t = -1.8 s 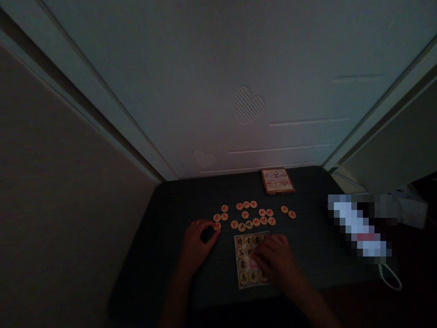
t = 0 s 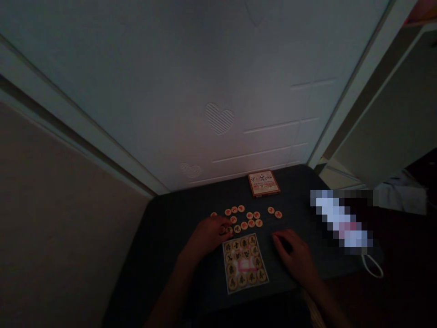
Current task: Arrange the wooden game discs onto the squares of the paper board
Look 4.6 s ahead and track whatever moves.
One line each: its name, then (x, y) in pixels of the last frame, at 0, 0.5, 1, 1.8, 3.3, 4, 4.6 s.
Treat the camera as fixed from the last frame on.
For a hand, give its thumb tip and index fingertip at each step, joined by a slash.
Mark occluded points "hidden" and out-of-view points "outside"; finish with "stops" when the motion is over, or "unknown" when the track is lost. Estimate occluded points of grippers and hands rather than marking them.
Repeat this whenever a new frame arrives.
wooden disc with dark character: (230, 231) (231, 231) (235, 264) (243, 265) (249, 267) stops
left hand: (231, 235)/(233, 227) (231, 238)/(234, 230) (239, 272)/(241, 262) (249, 273)/(246, 267) (248, 272)/(249, 266) (247, 272)/(251, 272) (249, 269)/(252, 270)

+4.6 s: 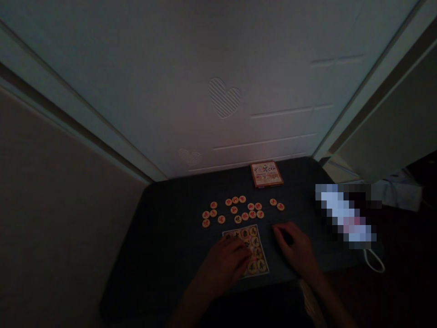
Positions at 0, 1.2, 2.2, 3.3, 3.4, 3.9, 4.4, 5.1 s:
wooden disc with dark character: (238, 220) (238, 219) (235, 246) hidden hidden hidden hidden (241, 258)
left hand: (250, 260)/(252, 260) (238, 221)/(240, 220) (239, 251)/(240, 244) (241, 262)/(242, 258) (240, 263)/(243, 258) (240, 261)/(245, 256) (242, 257)/(252, 247) (223, 248)/(230, 236)

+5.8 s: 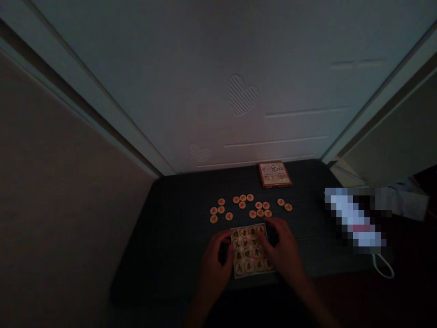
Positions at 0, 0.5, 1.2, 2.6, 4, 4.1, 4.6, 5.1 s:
left hand: (230, 245)/(232, 234) (231, 246)/(233, 236) (231, 244)/(234, 235) (236, 254)/(235, 233) (234, 252)/(239, 237) (234, 251)/(239, 236) (239, 248)/(247, 235) (238, 277)/(233, 239)
right hand: (261, 233)/(264, 219) (254, 230)/(256, 220) (263, 228)/(258, 223) (267, 241)/(265, 229) (258, 230)/(260, 221) (257, 230)/(260, 220) (257, 229)/(259, 220) (270, 245)/(268, 233)

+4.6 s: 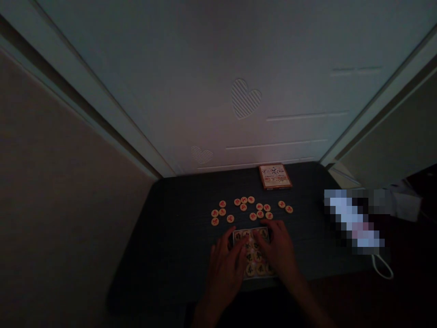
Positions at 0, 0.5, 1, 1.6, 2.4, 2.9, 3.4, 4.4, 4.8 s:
square paper board tray: (253, 253) (254, 253) (252, 253) (252, 254) (252, 254) (249, 247) (247, 244) (249, 247) (249, 247)
left hand: (241, 251)/(249, 237) (240, 281)/(235, 242) (236, 282)/(237, 253) (239, 285)/(249, 272) (237, 282)/(242, 259) (235, 273)/(237, 247) (231, 255)/(234, 239) (219, 253)/(221, 246) (218, 229)/(219, 215)
right hand: (258, 231)/(261, 222) (272, 247)/(270, 236) (274, 263)/(267, 240) (271, 264)/(267, 240) (272, 259)/(268, 237) (267, 250)/(263, 234) (266, 245)/(262, 238) (269, 224)/(263, 207) (262, 219)/(256, 203)

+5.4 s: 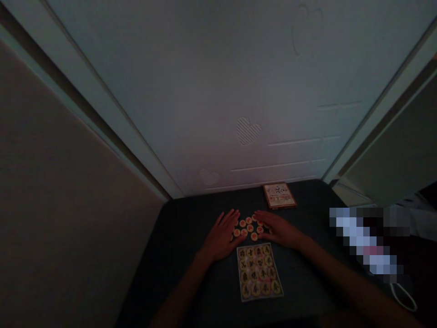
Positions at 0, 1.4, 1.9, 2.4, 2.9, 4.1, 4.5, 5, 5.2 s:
wooden disc with red character: hidden (264, 221) (264, 220) (264, 220) (265, 219) (252, 252) (246, 255) (242, 255) (242, 256)
left hand: (244, 238)/(242, 216) (241, 230)/(236, 212) (227, 237)/(228, 231) (230, 239)/(230, 235) (230, 239)/(229, 234) (228, 236)/(228, 235) stops
right hand: (260, 239)/(254, 217) (275, 227)/(273, 222) (271, 226)/(267, 225) (266, 225)/(263, 225) (267, 224)/(264, 221) (255, 258)/(248, 249) (248, 263)/(245, 257) (244, 262)/(242, 259) (243, 262)/(241, 259)

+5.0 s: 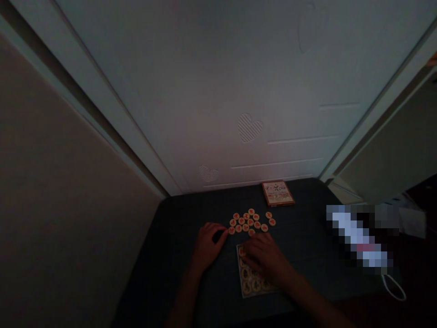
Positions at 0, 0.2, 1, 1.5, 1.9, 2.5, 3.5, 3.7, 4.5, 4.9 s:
left hand: (227, 232)/(228, 231) (227, 232)/(228, 231) (234, 245)/(235, 241) (242, 256)/(245, 253) (242, 255)/(245, 251) (229, 235)/(232, 233) (233, 234)/(233, 232) stops
right hand: (245, 258)/(242, 255) (244, 258)/(242, 255) (261, 253)/(257, 251) (276, 248)/(272, 246) (276, 247)/(272, 247) (278, 245)/(274, 245) (279, 244)/(274, 244) (276, 241)/(272, 240) (269, 221)/(267, 217) (270, 221)/(268, 216)

